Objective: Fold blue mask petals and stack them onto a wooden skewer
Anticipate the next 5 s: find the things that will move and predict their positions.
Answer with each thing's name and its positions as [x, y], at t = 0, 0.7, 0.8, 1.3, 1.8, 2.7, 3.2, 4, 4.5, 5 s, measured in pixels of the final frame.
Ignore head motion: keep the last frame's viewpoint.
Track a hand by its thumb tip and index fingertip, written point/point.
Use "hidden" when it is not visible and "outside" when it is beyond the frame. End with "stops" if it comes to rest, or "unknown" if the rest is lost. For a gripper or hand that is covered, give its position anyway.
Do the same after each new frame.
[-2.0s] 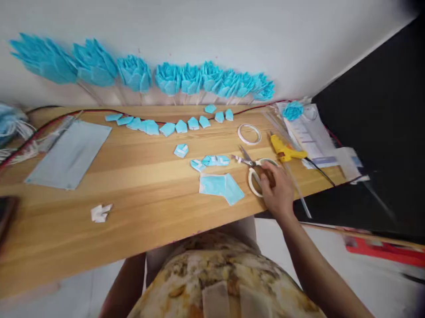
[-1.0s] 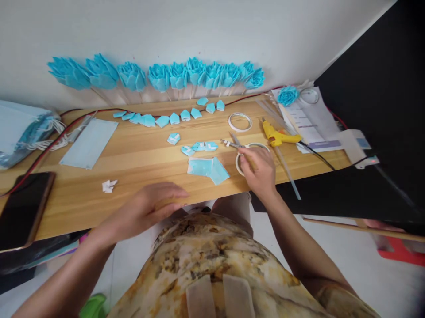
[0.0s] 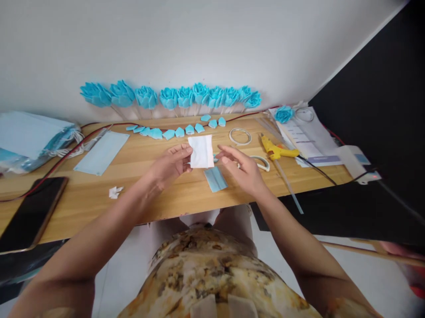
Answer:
blue and white mask piece: [201, 151] [193, 136] [190, 138] [190, 143] [190, 139] [191, 138] [187, 137] [190, 135] [187, 135] [189, 138]
left hand: [196, 149]/[189, 153] [192, 134]/[190, 135] [190, 138]/[188, 139] [185, 142]/[188, 137] [190, 136]/[187, 140] [191, 139]/[188, 141] [188, 137]/[184, 140] [193, 143]/[188, 137] [187, 142]/[183, 135] [185, 142]/[183, 132]
right hand: [222, 160]/[217, 149] [195, 137]/[197, 136] [194, 140]/[196, 138] [207, 138]/[198, 129] [203, 134]/[195, 131] [200, 142]/[194, 134] [203, 136]/[198, 129] [199, 143]/[194, 131] [201, 142]/[196, 129] [202, 141]/[197, 129]

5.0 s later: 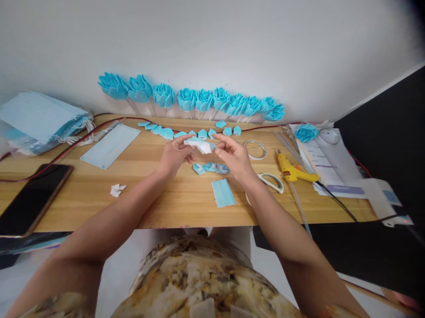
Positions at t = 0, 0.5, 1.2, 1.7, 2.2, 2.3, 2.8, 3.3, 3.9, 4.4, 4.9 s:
blue and white mask piece: [201, 145] [199, 148] [205, 153] [204, 152] [202, 152] [202, 152] [202, 152] [204, 156] [203, 157] [205, 159] [205, 161]
left hand: [196, 148]/[195, 137] [197, 144]/[198, 142] [200, 141]/[205, 149] [200, 145]/[198, 150] [200, 146]/[199, 150] [199, 145]/[198, 150] [199, 142]/[197, 147] [194, 134]/[203, 150] [207, 153]/[206, 151] [206, 150]/[203, 149] [205, 153]/[205, 153]
right hand: [214, 150]/[210, 137] [222, 136]/[208, 137] [211, 153]/[209, 137] [219, 141]/[213, 137] [213, 146]/[216, 150] [212, 147]/[215, 151] [214, 147]/[219, 151] [214, 148]/[220, 152] [220, 139]/[219, 133] [210, 152]/[211, 135] [207, 154]/[207, 138]

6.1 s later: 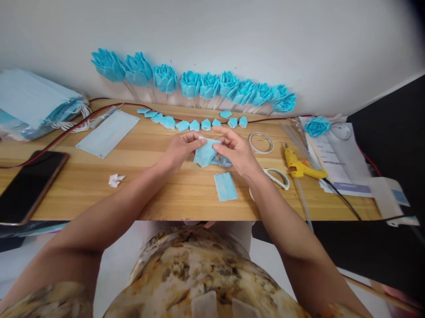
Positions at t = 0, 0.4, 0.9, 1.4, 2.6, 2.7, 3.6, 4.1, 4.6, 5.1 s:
blue and white mask piece: [207, 152] [204, 150] [209, 146] [213, 140] [209, 143] [209, 142] [210, 140] [214, 137] [213, 138] [214, 142]
left hand: [209, 140]/[204, 144] [206, 136]/[200, 140] [202, 125]/[203, 138] [209, 143]/[209, 147] [210, 143]/[207, 147] [209, 142]/[205, 148] [206, 144]/[203, 148] [204, 141]/[202, 145] [204, 136]/[202, 141] [212, 143]/[208, 144]
right hand: [212, 147]/[211, 129] [221, 135]/[211, 130] [214, 142]/[221, 149] [216, 143]/[219, 148] [216, 146]/[211, 148] [215, 147]/[210, 148] [214, 143]/[214, 148] [217, 138]/[218, 146] [219, 134]/[221, 144] [216, 139]/[217, 146]

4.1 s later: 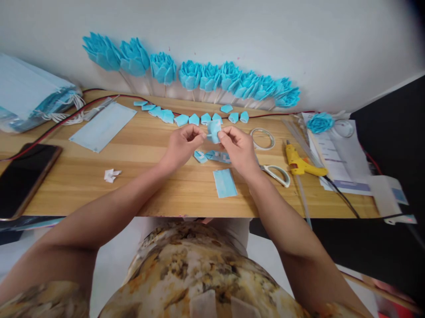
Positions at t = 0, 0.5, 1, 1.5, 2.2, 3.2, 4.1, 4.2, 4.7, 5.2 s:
blue and white mask piece: [214, 132] [213, 132] [215, 137] [212, 134] [215, 142] [215, 139] [202, 193] [202, 194] [200, 197] [200, 197]
bunch of small white paper scraps: [112, 176] [112, 176] [112, 176] [112, 176] [112, 176] [112, 176] [112, 176] [112, 176] [112, 176] [127, 171]
right hand: [218, 132]/[218, 141] [219, 129]/[221, 139] [217, 134]/[217, 141] [204, 146]/[208, 126] [213, 140]/[212, 141] [212, 138]/[212, 138] [198, 179]/[191, 174] [196, 178]/[189, 173] [201, 175]/[199, 179] [185, 180]/[181, 183]

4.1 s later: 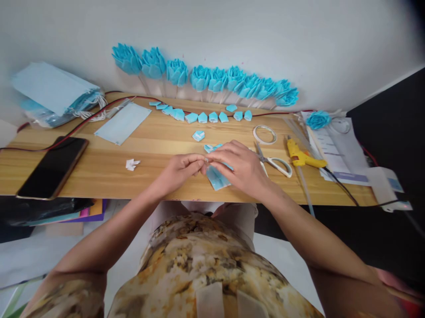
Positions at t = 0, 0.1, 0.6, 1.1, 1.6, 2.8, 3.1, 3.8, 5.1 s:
bunch of small white paper scraps: [132, 164] [132, 164] [132, 164] [147, 160] [180, 158] [139, 159] [140, 157] [138, 157] [136, 160]
left hand: [205, 162]/[205, 171] [205, 163]/[204, 173] [141, 150]/[143, 148] [151, 158]/[147, 163] [182, 155]/[180, 158] [142, 154]/[144, 158] [140, 154]/[146, 153] [136, 158]/[145, 151] [125, 151]/[133, 147]
right hand: [212, 162]/[205, 159] [210, 162]/[204, 159] [216, 158]/[214, 162] [200, 164]/[197, 167] [185, 153]/[174, 153] [211, 156]/[203, 155] [196, 163]/[189, 164] [167, 158]/[169, 163] [149, 142]/[144, 143]

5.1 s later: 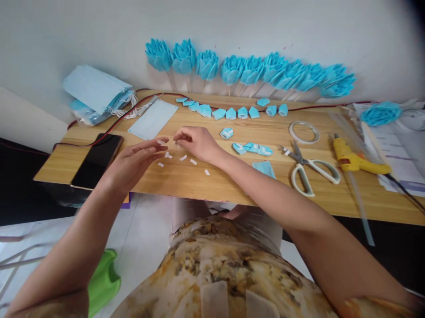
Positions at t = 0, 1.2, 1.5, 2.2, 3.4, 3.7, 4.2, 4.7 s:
left hand: [159, 149]/[165, 145] [176, 146]/[172, 147] [176, 145]/[173, 147] [161, 141]/[163, 146] [164, 147]/[162, 147] [159, 141]/[159, 150] [163, 146]/[164, 147] [166, 144]/[161, 147]
right hand: [178, 140]/[173, 141] [176, 138]/[179, 150] [178, 141]/[181, 151] [227, 136]/[223, 137] [197, 159]/[195, 162] [188, 153]/[185, 158] [217, 156]/[207, 162] [193, 148]/[177, 150]

